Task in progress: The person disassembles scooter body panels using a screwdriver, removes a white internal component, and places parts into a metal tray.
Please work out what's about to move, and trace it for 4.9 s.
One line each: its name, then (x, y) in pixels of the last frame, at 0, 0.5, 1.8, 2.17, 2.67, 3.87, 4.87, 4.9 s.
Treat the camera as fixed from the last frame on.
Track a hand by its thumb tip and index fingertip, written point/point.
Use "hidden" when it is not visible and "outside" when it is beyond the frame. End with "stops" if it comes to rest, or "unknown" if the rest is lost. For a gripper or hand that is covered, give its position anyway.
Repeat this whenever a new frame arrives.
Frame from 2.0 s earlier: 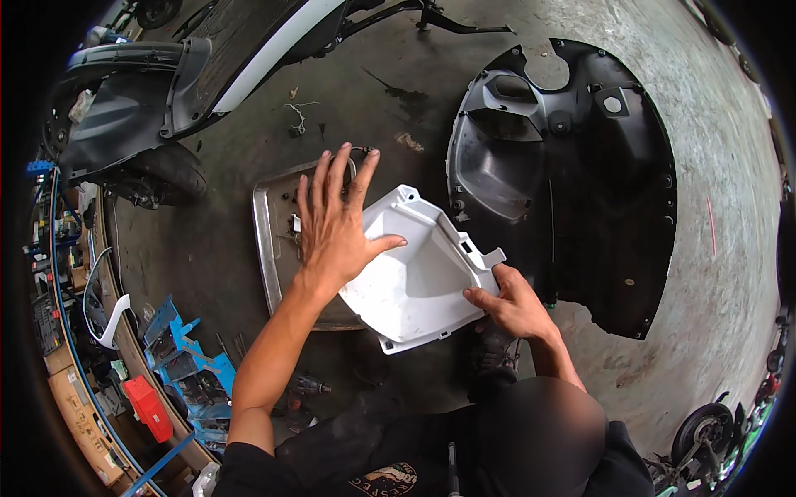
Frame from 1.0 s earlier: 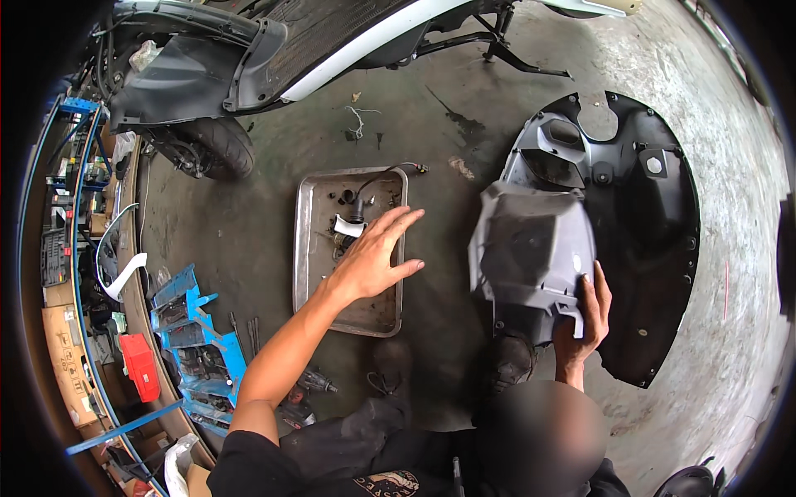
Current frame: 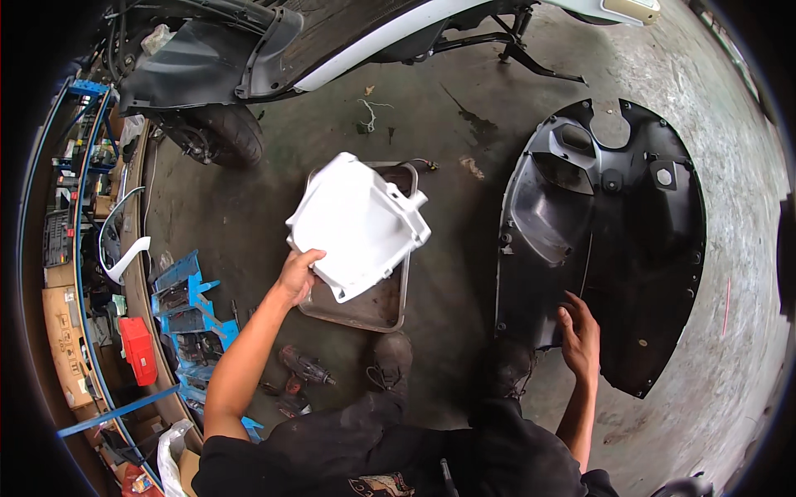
white and grey plastic compartment cover: (357, 227) (246, 269) (253, 270) (262, 274) stops
large black scooter leg shield panel: (601, 242) (601, 242) (601, 242) (601, 242) (601, 242) (577, 226) (540, 216) (540, 216)
green-handled screwdriver: (585, 280) (585, 280) (585, 280) (585, 280) (594, 293) (649, 377) (646, 343) (643, 340)
left hand: (321, 249)/(327, 238) (245, 291)/(253, 290) (258, 304)/(246, 270) (293, 311)/(277, 289) (298, 266)/(291, 249) (504, 167)/(496, 169) (509, 204)/(521, 181) (516, 219)/(534, 201)
right hand: (560, 308)/(566, 293) (554, 316)/(566, 300) (548, 321)/(561, 305) (551, 326)/(565, 310) (558, 327)/(581, 307) (611, 313)/(614, 316) (569, 385)/(577, 372) (565, 382)/(572, 369)

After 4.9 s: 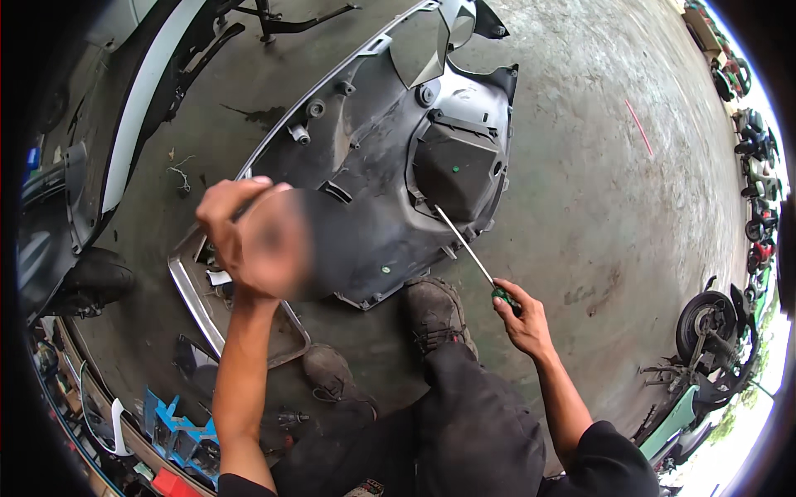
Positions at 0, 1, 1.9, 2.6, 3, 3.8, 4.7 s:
green-handled screwdriver: (484, 271) (466, 262) (489, 240) (486, 243) (505, 235) (489, 231) (484, 242)
right hand: (496, 300)/(498, 282) (475, 292)/(478, 271) (511, 276)/(504, 246) (499, 258)/(492, 253) (549, 247)/(550, 234) (527, 262)/(533, 249) (512, 289)/(519, 260)

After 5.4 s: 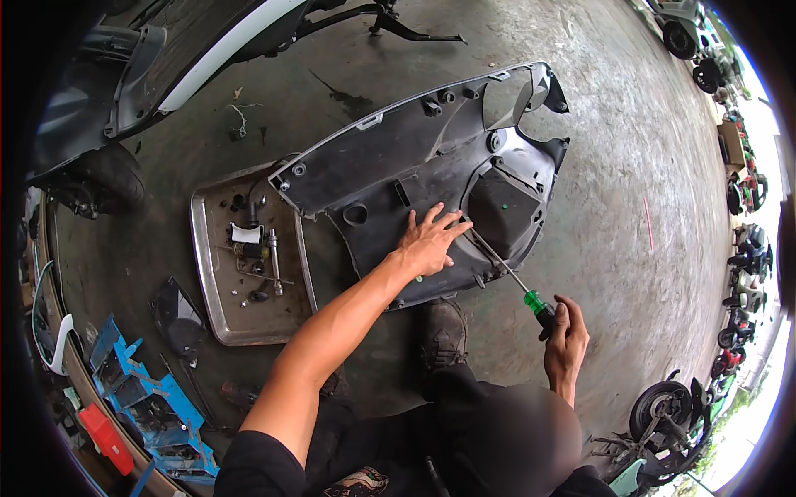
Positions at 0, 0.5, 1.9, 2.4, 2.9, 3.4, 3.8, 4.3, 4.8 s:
green-handled screwdriver: (519, 282) (523, 282) (524, 283) (523, 283) (518, 291) (540, 331) (542, 339) (532, 341) (533, 345)
right hand: (558, 306)/(560, 299) (552, 319)/(585, 303) (547, 318)/(573, 304) (555, 313)/(575, 302) (529, 330)/(546, 309) (555, 361)/(564, 351) (555, 369)/(563, 359) (556, 363)/(543, 361) (537, 372)/(536, 357)

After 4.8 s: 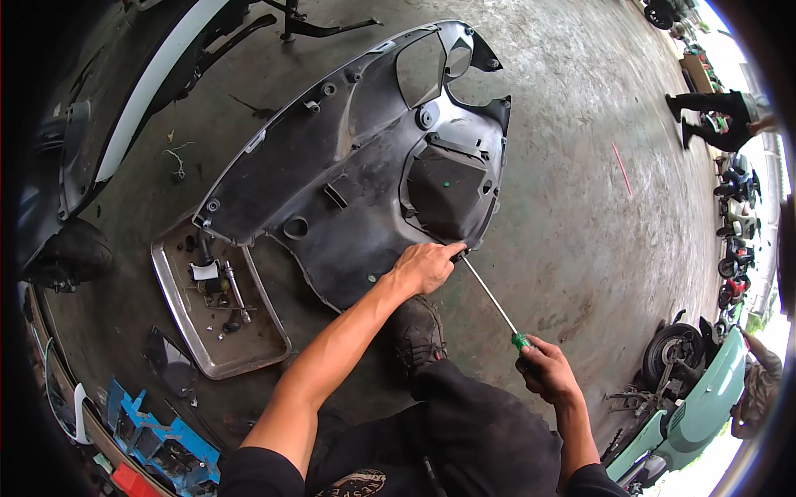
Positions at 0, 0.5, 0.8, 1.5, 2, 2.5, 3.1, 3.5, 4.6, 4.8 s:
green-handled screwdriver: (509, 323) (516, 317) (515, 313) (522, 308) (511, 306) (521, 313) (523, 315) (524, 315) (514, 314) (527, 315)
left hand: (448, 261)/(459, 243) (417, 223)/(431, 202) (391, 201)/(392, 173) (389, 202)/(392, 173) (370, 197)/(378, 166) (371, 195)/(381, 166) (372, 197)/(384, 167) (372, 197)/(383, 167) (365, 195)/(376, 169) (360, 183)/(377, 168)
right hand: (518, 352)/(515, 335) (538, 335)/(526, 327) (535, 336)/(526, 325) (572, 326)/(556, 327) (552, 328)/(549, 322) (555, 334)/(555, 323) (558, 333)/(559, 324) (552, 337)/(553, 328) (542, 336)/(547, 333) (559, 331)/(557, 328)

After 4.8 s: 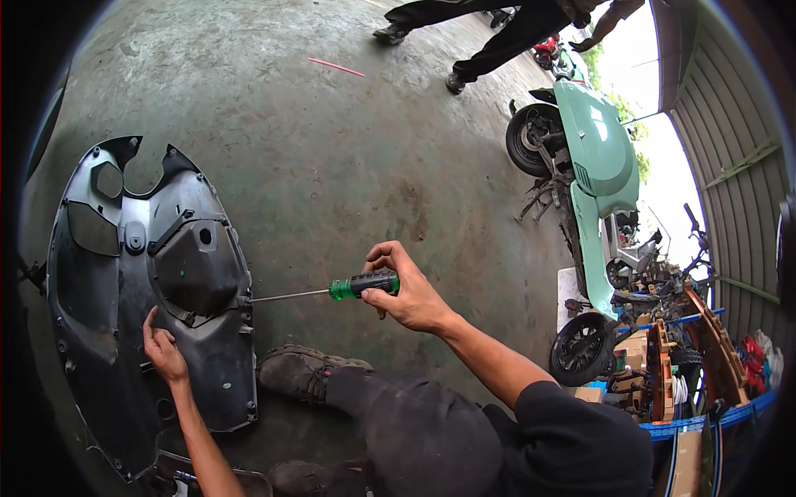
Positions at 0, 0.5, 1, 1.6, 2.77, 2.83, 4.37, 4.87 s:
green-handled screwdriver: (326, 292) (331, 296) (334, 292) (330, 297) (280, 210) (277, 213) stops
left hand: (158, 331)/(155, 307) (233, 288)/(236, 271) (252, 307)/(252, 293) (253, 306)/(252, 297) (207, 222)/(215, 213) (208, 227)/(216, 220) stops
right hand: (362, 273)/(368, 265) (377, 300)/(379, 280) (378, 280)/(378, 263) (368, 308)/(368, 284) (298, 202)/(307, 199) (298, 204)/(307, 201) (296, 211)/(304, 219) (298, 230)/(296, 214)

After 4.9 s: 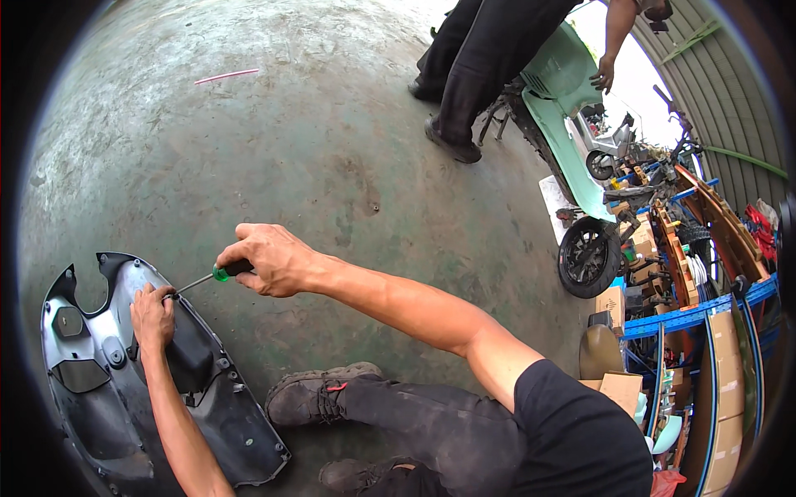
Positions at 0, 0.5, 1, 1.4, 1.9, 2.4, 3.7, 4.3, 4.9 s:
green-handled screwdriver: (210, 276) (212, 275) (210, 288) (199, 279) (207, 280) (205, 280) (203, 286) (217, 303) (191, 286)
left hand: (167, 301)/(168, 294) (167, 300)/(170, 294) (167, 300)/(169, 295) (169, 299)/(170, 292) (162, 296)/(163, 288) (162, 297)/(164, 288) (171, 308)/(168, 291) (171, 307)/(164, 297) (164, 314)/(159, 307)
right hand: (232, 282)/(226, 263) (224, 239)/(241, 251) (230, 294)/(228, 270) (207, 270)/(214, 247) (210, 276)/(211, 238) (214, 274)/(215, 247) (206, 296)/(212, 274) (237, 334)/(230, 305) (209, 332)/(200, 323)

